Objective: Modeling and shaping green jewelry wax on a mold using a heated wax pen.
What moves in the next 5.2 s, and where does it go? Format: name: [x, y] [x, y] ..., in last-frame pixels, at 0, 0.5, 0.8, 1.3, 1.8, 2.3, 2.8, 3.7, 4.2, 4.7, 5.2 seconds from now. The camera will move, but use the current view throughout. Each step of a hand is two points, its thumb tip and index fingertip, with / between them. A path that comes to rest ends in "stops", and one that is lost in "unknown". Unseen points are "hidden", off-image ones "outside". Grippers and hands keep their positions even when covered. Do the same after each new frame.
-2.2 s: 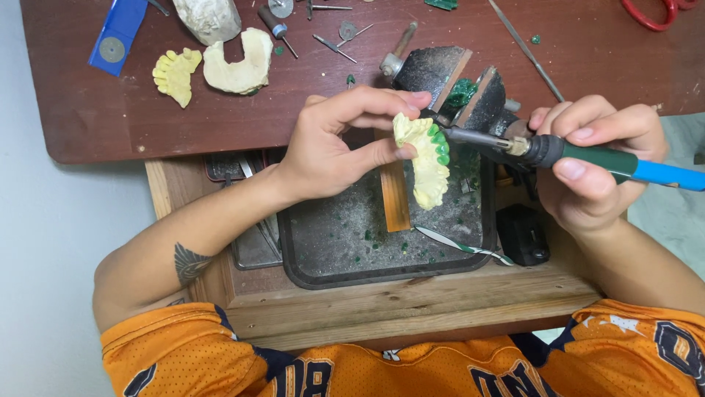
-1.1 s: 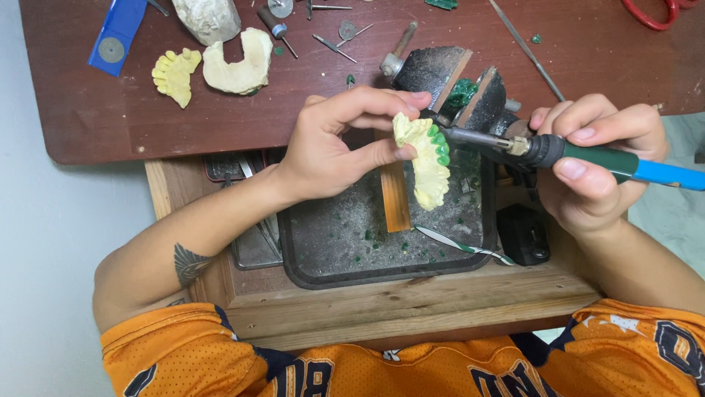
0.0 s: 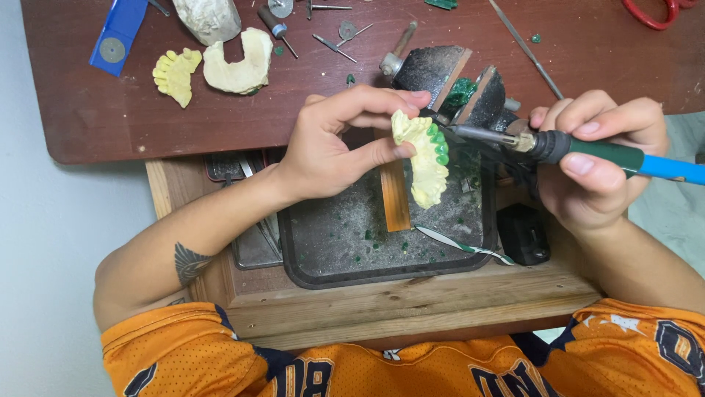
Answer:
blue and green heated wax pen: [584, 151] [594, 132] [591, 133] [589, 133] [594, 140] [579, 152] [577, 150] [577, 150] [579, 151] [579, 150] [591, 133]
right hand: [570, 158]/[597, 134] [602, 135]/[620, 116] [599, 137]/[615, 120] [597, 136]/[615, 118] [597, 142]/[617, 120] [562, 158]/[589, 134] [561, 159]/[587, 135] [561, 158]/[590, 133] [563, 159]/[594, 136] [562, 158]/[591, 133] [597, 136]/[615, 117]

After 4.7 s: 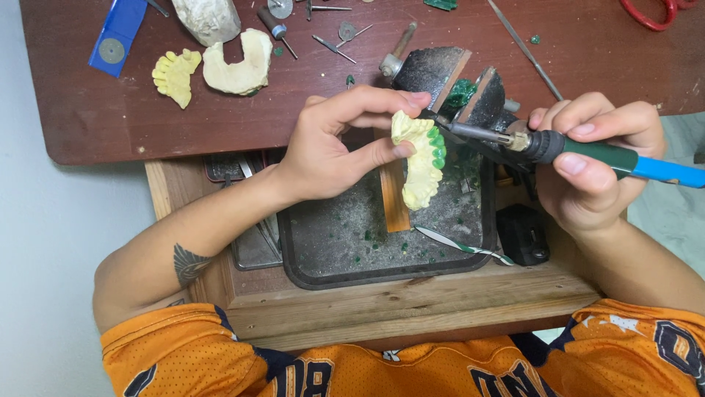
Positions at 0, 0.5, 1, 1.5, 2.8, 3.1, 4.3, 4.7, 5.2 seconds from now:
blue and green heated wax pen: [579, 151] [592, 135] [589, 132] [589, 132] [587, 145] [583, 153] stops
right hand: [562, 159]/[592, 134] [597, 137]/[615, 118] [595, 135]/[614, 113] [592, 136]/[613, 116] [587, 148]/[612, 125] [566, 158]/[594, 138] [564, 158]/[593, 138] [559, 160]/[589, 139] [568, 159]/[595, 137]

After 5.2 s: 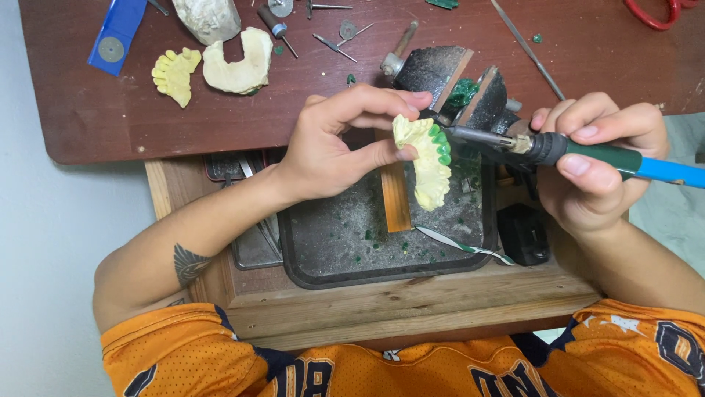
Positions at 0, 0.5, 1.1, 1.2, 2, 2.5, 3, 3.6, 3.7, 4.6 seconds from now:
right hand: [568, 159]/[596, 137] [566, 158]/[597, 136] [564, 157]/[595, 135] [563, 157]/[594, 135] [561, 158]/[593, 133] [556, 161]/[584, 138] [554, 162]/[586, 137] [559, 160]/[587, 137] stops

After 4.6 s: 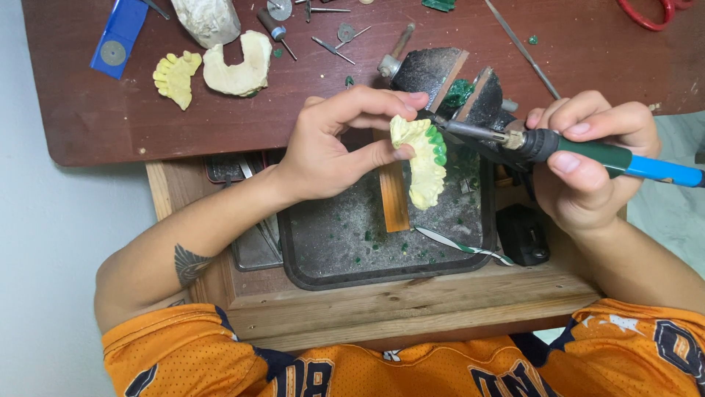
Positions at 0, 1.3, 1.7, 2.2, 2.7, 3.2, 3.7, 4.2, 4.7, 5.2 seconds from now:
yellow dental mold with green wax teeth: [424, 161] [397, 124] [416, 132] [414, 153] [397, 157] [402, 146] [412, 151] [416, 157] [414, 148] [414, 146]
blue and green heated wax pen: [575, 151] [605, 131] [599, 132] [597, 130] [596, 130] [595, 129] [595, 130] [596, 129] [596, 128] [588, 151]
left hand: [404, 153]/[407, 117] [387, 125]/[395, 63] [392, 164]/[408, 115] [400, 206]/[418, 115] [395, 208]/[400, 123] [407, 188]/[415, 118] [410, 170]/[422, 147] [417, 173]/[417, 153] [406, 161]/[416, 136] [405, 159]/[412, 138]
right hand: [556, 157]/[585, 133] [602, 139]/[616, 110] [596, 137]/[618, 114] [595, 138]/[613, 114] [596, 136]/[614, 111] [592, 135]/[613, 113] [592, 133]/[615, 113] [596, 131]/[613, 109] [597, 130]/[614, 108] [578, 163]/[601, 132]

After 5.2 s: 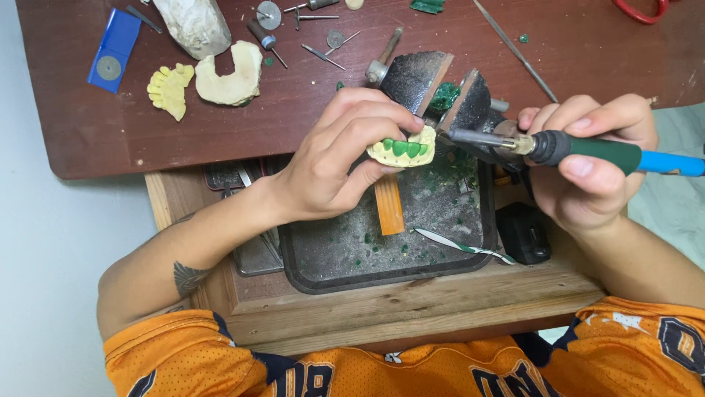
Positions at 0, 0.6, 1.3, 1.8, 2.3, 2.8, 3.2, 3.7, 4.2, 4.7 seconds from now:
yellow dental mold with green wax teeth: [403, 150] [404, 153] [405, 154] [405, 154] [391, 148] [368, 149] [399, 154] stops
blue and green heated wax pen: [579, 150] [570, 157] [569, 157] [571, 157] [589, 132] [591, 125] [587, 125] [586, 125] [585, 124] [574, 156]
left hand: [395, 163]/[400, 142] [398, 164]/[400, 145] [400, 164]/[402, 146] [398, 165]/[402, 146] [391, 169]/[396, 133] [392, 175]/[358, 119] [404, 178]/[406, 115] [405, 187]/[403, 121] [401, 189]/[399, 124] [402, 187]/[397, 124]
right hand: [570, 162]/[591, 130] [553, 171]/[571, 142] [551, 170]/[571, 140] [553, 169]/[573, 139] [585, 145]/[602, 111] [591, 131]/[607, 107] [589, 132]/[603, 105] [588, 131]/[603, 107] [585, 131]/[604, 105] [562, 174]/[583, 140]

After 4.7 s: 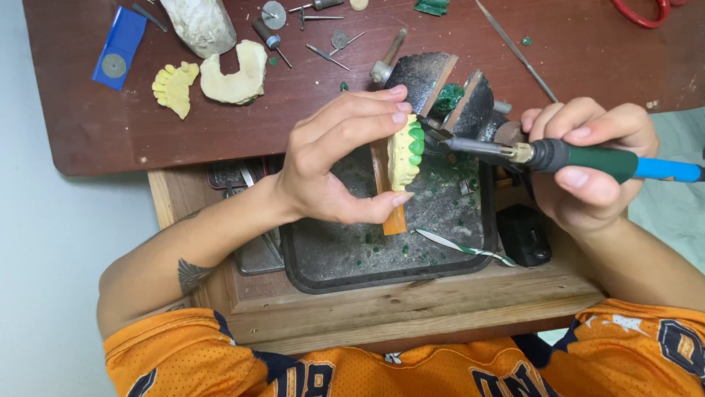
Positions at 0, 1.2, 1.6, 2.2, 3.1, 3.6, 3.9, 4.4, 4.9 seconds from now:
blue and green heated wax pen: [577, 158] [563, 166] [563, 166] [568, 164] [591, 125] [588, 124] [589, 125] [568, 165] [567, 165]
right hand: [565, 176]/[586, 142] [544, 186]/[572, 154] [544, 185]/[570, 155] [547, 181]/[576, 152] [596, 129]/[612, 107] [596, 126]/[608, 106] [597, 127]/[610, 109] [554, 183]/[573, 153] [554, 181]/[574, 153]

